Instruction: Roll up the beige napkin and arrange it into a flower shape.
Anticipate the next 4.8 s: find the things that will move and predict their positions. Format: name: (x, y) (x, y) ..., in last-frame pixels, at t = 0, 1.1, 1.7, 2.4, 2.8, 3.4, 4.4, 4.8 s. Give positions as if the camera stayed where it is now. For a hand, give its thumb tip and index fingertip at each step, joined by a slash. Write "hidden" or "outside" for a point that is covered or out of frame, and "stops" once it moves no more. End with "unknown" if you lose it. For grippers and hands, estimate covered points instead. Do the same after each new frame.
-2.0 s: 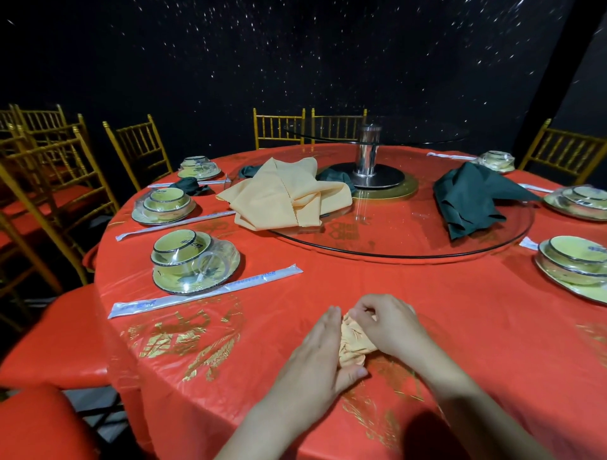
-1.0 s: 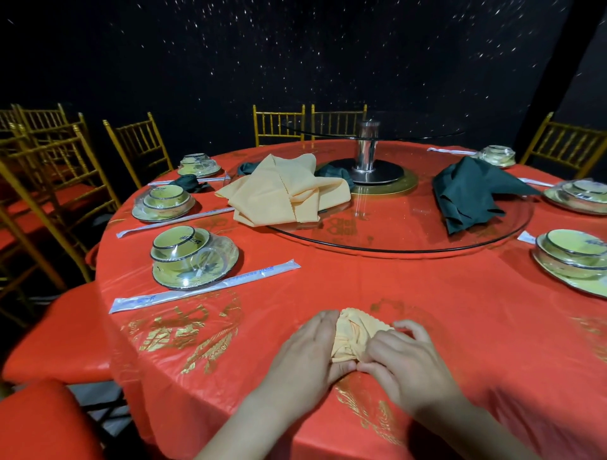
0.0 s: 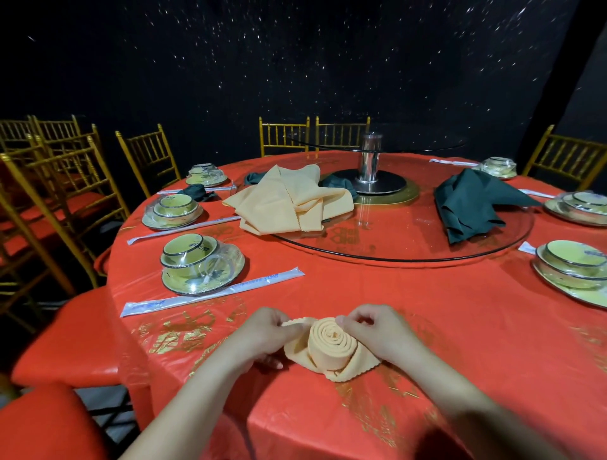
beige cloth napkin: (331, 347) (319, 349) (336, 349) (332, 348) (332, 348) (338, 348) (320, 347) (263, 275)
left hand: (306, 324)/(297, 340) (320, 354)/(325, 333) (347, 349)/(340, 322) (344, 354)/(335, 320) (342, 352)/(335, 327) (341, 340)/(340, 314) (311, 333)/(296, 318) (257, 263)/(243, 252)
right hand: (337, 318)/(338, 318) (312, 371)/(309, 298) (345, 324)/(360, 343) (336, 325)/(345, 325) (342, 325)/(335, 313) (350, 325)/(367, 336) (330, 332)/(341, 324) (270, 261)/(277, 251)

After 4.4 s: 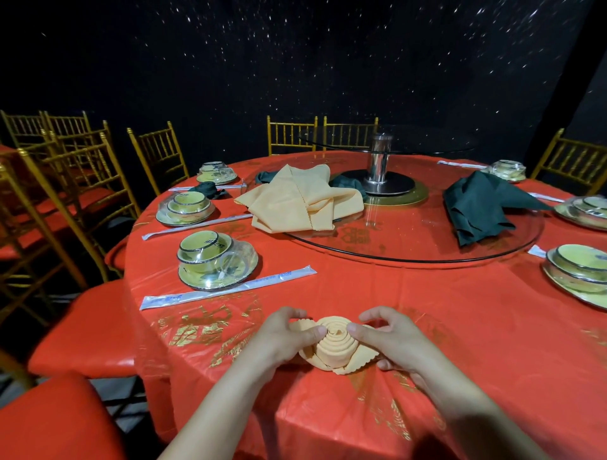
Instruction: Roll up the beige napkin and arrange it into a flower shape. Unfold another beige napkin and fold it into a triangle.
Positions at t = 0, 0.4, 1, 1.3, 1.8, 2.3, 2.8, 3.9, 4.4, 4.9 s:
beige cloth napkin: (336, 343) (282, 273) (189, 212) (190, 232) (187, 228) (193, 227) stops
beige cloth napkin: (299, 198) (299, 198) (299, 198) (299, 198) (299, 198) (299, 195) (322, 212) (402, 248) (396, 272) (391, 282)
left hand: (326, 330)/(310, 315) (274, 261)/(259, 250) (183, 213)/(173, 210) (184, 231)/(172, 226) (197, 232)/(189, 226) (182, 201)/(178, 195) (272, 206)/(263, 196) (331, 214)/(316, 207) (344, 242)/(337, 231) (350, 268)/(324, 270)
right hand: (344, 329)/(355, 321) (287, 259)/(294, 249) (197, 206)/(206, 198) (198, 226)/(206, 220) (198, 222)/(196, 219) (281, 216)/(300, 211) (345, 237)/(353, 240) (481, 274)/(487, 241) (434, 261)/(442, 239) (421, 272)/(426, 270)

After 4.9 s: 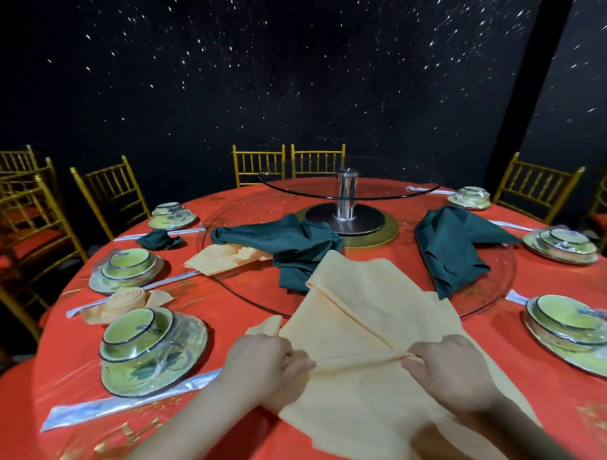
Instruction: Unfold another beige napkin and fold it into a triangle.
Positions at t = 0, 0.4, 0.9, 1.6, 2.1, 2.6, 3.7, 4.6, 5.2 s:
beige cloth napkin: (365, 356) (366, 362) (363, 359) (388, 361) (383, 339) (395, 357) (399, 362) (370, 373) (370, 388)
left hand: (313, 357)/(285, 350) (299, 300)/(299, 294) (297, 300)/(301, 303) (342, 281)/(329, 277) (339, 239)/(338, 205) (290, 316)/(269, 299) (221, 310)/(222, 295) (319, 418)/(294, 360) outside
right hand: (397, 350)/(403, 340) (407, 291)/(411, 281) (423, 304)/(417, 293) (407, 297)/(413, 281) (426, 277)/(427, 265) (406, 339)/(408, 318) (388, 459)/(377, 393) (463, 438)/(470, 384) outside/(429, 410)

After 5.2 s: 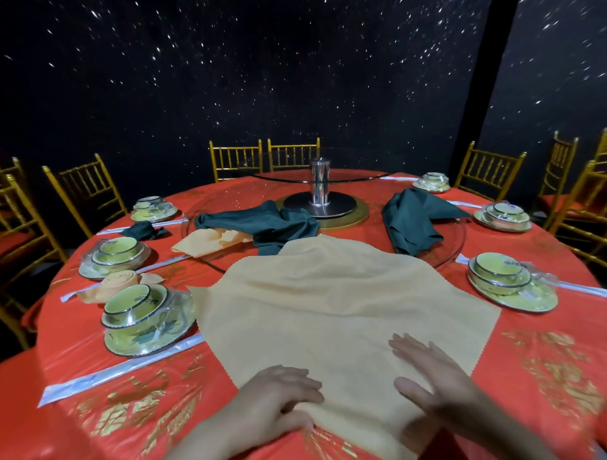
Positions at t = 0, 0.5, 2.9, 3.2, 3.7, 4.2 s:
beige cloth napkin: (340, 327) (345, 332) (317, 314) (304, 323) (314, 323) (325, 353)
left hand: (320, 422)/(326, 392) (330, 356)/(306, 383) (196, 333)/(191, 312) (178, 351)/(170, 326) (281, 390)/(283, 383) (294, 416)/(297, 413)
right hand: (402, 384)/(384, 337) (391, 444)/(382, 341) (320, 261)/(326, 248) (357, 325)/(357, 312) (377, 350)/(372, 353) (400, 392)/(381, 376)

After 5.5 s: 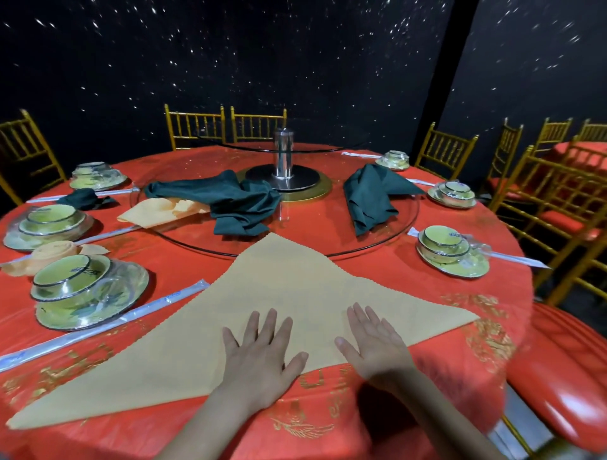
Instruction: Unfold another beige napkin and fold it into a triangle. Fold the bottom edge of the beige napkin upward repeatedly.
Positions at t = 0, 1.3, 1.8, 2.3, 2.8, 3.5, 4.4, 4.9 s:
beige cloth napkin: (270, 318) (279, 310) (258, 315) (267, 315) (276, 316) (275, 317) (279, 318) (276, 314)
left hand: (306, 354)/(290, 315) (236, 358)/(227, 321) (176, 388)/(168, 339) (221, 396)/(221, 359) (192, 379)/(200, 373) (340, 402)/(332, 382) (385, 395)/(357, 375) (368, 379)/(351, 333)
right hand: (339, 335)/(350, 302) (285, 348)/(290, 300) (270, 359)/(279, 306) (295, 368)/(291, 325) (334, 360)/(339, 367) (326, 336)/(345, 341) (440, 327)/(451, 319) (374, 348)/(360, 328)

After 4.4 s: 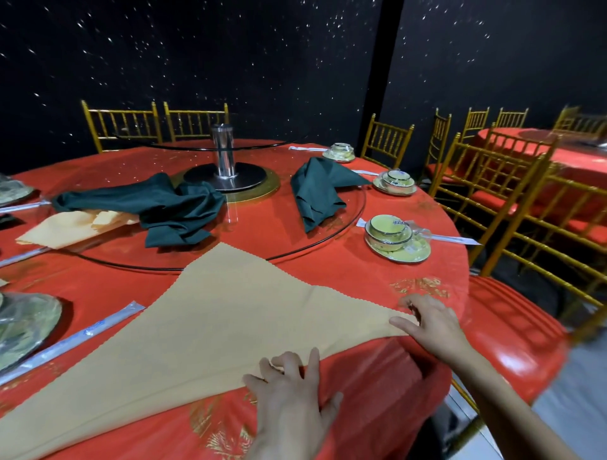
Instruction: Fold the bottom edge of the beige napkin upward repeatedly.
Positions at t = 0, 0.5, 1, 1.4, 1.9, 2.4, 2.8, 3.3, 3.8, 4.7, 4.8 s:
beige cloth napkin: (228, 332) (220, 329) (220, 330) (215, 330) (205, 334) (207, 330) (213, 330) (215, 337) (218, 333) stops
left hand: (340, 398)/(314, 378) (323, 383)/(303, 337) (231, 431)/(222, 401) (187, 423)/(198, 388) (28, 445)/outside (37, 422)/(37, 408) (162, 415)/(164, 413) (145, 406)/(151, 400) (244, 414)/(247, 385) (256, 398)/(246, 391) (257, 397)/(246, 390)
right hand: (390, 316)/(400, 306) (326, 350)/(311, 331) (301, 383)/(294, 360) (231, 395)/(231, 361) (225, 398)/(229, 366) (225, 402)/(231, 367) (238, 392)/(231, 351) (259, 370)/(269, 372) (264, 368)/(276, 360) (354, 336)/(352, 335) (369, 324)/(374, 331)

